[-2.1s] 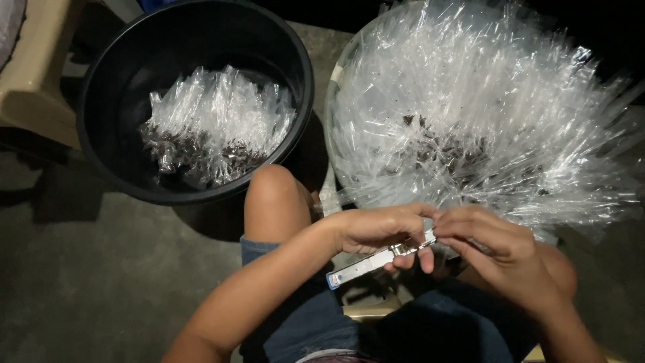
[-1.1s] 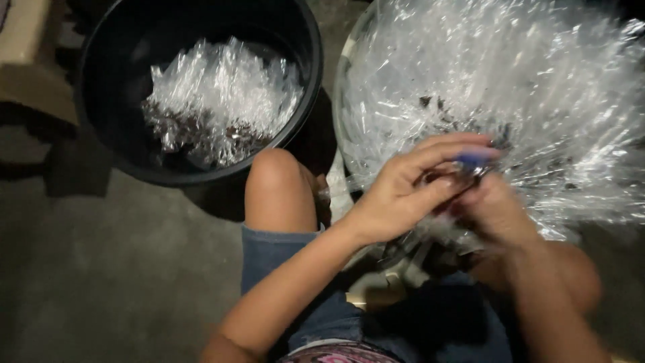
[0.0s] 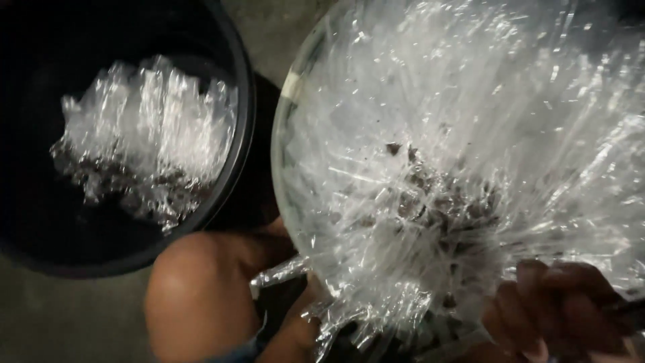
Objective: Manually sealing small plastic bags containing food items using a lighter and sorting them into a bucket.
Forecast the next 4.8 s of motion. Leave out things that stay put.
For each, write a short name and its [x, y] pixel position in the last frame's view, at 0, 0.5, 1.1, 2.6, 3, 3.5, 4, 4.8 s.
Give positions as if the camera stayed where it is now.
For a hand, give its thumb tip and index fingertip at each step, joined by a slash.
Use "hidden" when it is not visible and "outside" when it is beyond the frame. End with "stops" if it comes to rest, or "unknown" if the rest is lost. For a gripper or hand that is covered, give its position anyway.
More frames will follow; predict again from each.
silver and blue stapler: [620, 318] [606, 284] [554, 286] outside outside outside [609, 279] outside
bunch of small clear food bags: hidden hidden hidden [550, 231] [628, 222] [490, 286] [471, 291] [597, 237]
left hand: [329, 228]/[329, 237] [363, 308]/[340, 318] [370, 205]/[372, 224] [430, 299]/[434, 296] [386, 192]/[341, 157] [409, 167]/[425, 159] [424, 239]/[455, 240] [379, 197]/[340, 149]
right hand: outside/[644, 248] [547, 249]/[539, 234] [507, 260]/[502, 249] outside outside [581, 272]/[595, 255] [516, 255]/[524, 228] outside

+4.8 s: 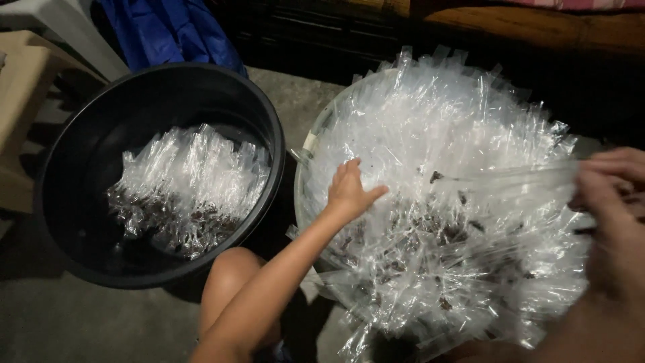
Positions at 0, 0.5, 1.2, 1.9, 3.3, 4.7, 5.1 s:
silver and blue stapler: [627, 207] [611, 189] [497, 193] [476, 185] [437, 181] [492, 175] [503, 176]
bunch of small clear food bags: [509, 184] [494, 186] [430, 220] [419, 239] [196, 202] hidden hidden
bunch of small clear food bags: hidden hidden hidden hidden hidden [433, 177] [444, 198]
left hand: [384, 191]/[356, 160] [361, 174]/[364, 171] [426, 187]/[420, 181] [428, 194]/[431, 222] [212, 199]/[207, 198] [416, 186]/[433, 160] [414, 191]/[431, 193]
right hand: [583, 177]/[596, 170] [553, 161]/[568, 153] [451, 197]/[451, 170] [460, 154]/[465, 148] [418, 191]/[420, 189] [456, 166]/[452, 158] [464, 169]/[467, 152]

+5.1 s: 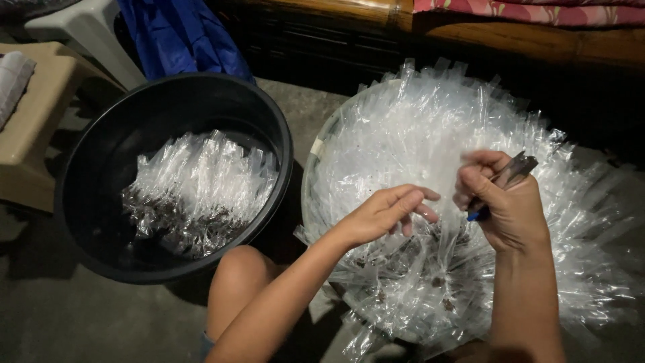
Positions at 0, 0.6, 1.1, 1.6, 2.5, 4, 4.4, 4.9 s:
silver and blue stapler: [506, 179] [616, 200] [601, 193] [503, 186] [458, 184] [462, 171] [542, 182] [497, 187]
bunch of small clear food bags: [448, 202] [517, 197] [486, 199] [439, 217] [417, 214] hidden hidden hidden
bunch of small clear food bags: hidden hidden hidden hidden hidden hidden [471, 181] [442, 196]
left hand: [419, 195]/[436, 197] [391, 227]/[396, 220] [405, 167]/[401, 168] [439, 197]/[436, 190] [416, 183]/[417, 204] [348, 182]/[340, 195] [369, 166]/[369, 163] [434, 189]/[444, 196]
right hand: [467, 173]/[470, 156] [594, 180]/[600, 172] [539, 184]/[551, 176] [458, 190]/[459, 180] [444, 163]/[430, 152] [439, 177]/[446, 173] [508, 165]/[512, 160] [457, 188]/[455, 166]

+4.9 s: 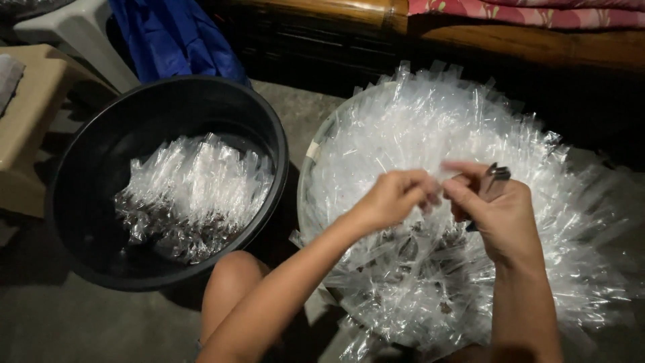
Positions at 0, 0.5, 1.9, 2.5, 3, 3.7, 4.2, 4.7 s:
silver and blue stapler: [489, 188] [589, 192] [535, 187] [528, 185] [591, 196] [559, 194] [498, 187] [465, 181]
bunch of small clear food bags: [435, 197] [474, 187] [448, 196] [456, 198] [480, 183] [467, 214] [445, 219] [421, 242]
left hand: [428, 190]/[438, 197] [371, 183]/[359, 165] [417, 177]/[411, 160] [421, 212]/[422, 204] [372, 193]/[372, 193] [476, 238]/[487, 159] [449, 196]/[449, 224] [433, 217]/[432, 238]
right hand: [450, 188]/[448, 167] [538, 178]/[552, 176] [487, 188]/[492, 180] [486, 183]/[485, 149] [550, 179]/[561, 170] [498, 207]/[505, 194] [488, 152]/[497, 151] [472, 144]/[456, 179]

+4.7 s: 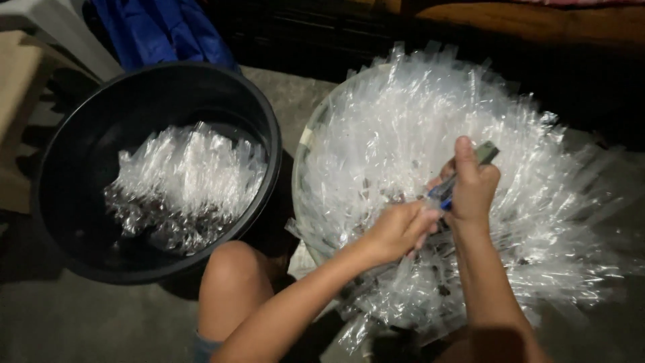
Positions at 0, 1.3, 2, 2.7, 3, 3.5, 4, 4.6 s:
silver and blue stapler: [464, 173] [423, 174] [544, 161] [501, 164] [474, 171] [514, 168] [472, 178] [568, 172]
bunch of small clear food bags: hidden hidden [447, 156] [433, 176] [418, 191] [428, 175] [411, 213] [471, 192]
left hand: [431, 211]/[430, 233] [341, 252]/[344, 242] [379, 138]/[387, 135] [408, 166]/[417, 162] [414, 177]/[411, 168] [385, 164]/[388, 158] [407, 180]/[397, 148] [381, 263]/[372, 244]
right hand: [471, 135]/[455, 171] [400, 181]/[406, 175] [496, 146]/[502, 140] [460, 150]/[466, 146] [435, 178]/[431, 150] [472, 156]/[481, 153] [431, 193]/[424, 166] [545, 153]/[547, 150]

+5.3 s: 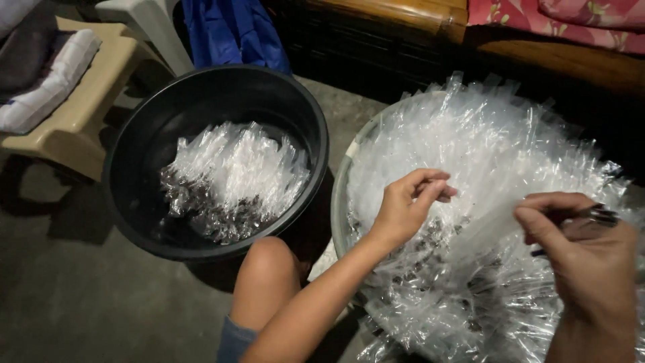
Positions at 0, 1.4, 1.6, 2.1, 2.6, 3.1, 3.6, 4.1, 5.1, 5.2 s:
silver and blue stapler: [582, 224] [480, 212] [489, 210] [528, 236] [563, 259] [409, 187] [509, 211] [538, 207] [558, 215] [554, 211]
bunch of small clear food bags: [479, 232] [437, 236] [436, 251] [297, 203] [261, 193] hidden hidden hidden hidden hidden
bunch of small clear food bags: hidden hidden hidden hidden hidden hidden [461, 199] [469, 180] [483, 219] [481, 223]
left hand: [442, 185]/[449, 178] [439, 212]/[439, 234] [451, 232]/[445, 242] [320, 198]/[315, 200] [271, 209]/[255, 189] [383, 213]/[367, 176] [426, 174]/[424, 174] [471, 178]/[470, 169] [468, 197]/[476, 207] [474, 216]/[480, 220]
right hand: [524, 217]/[533, 206] [471, 189]/[460, 178] [511, 175]/[468, 193] unknown

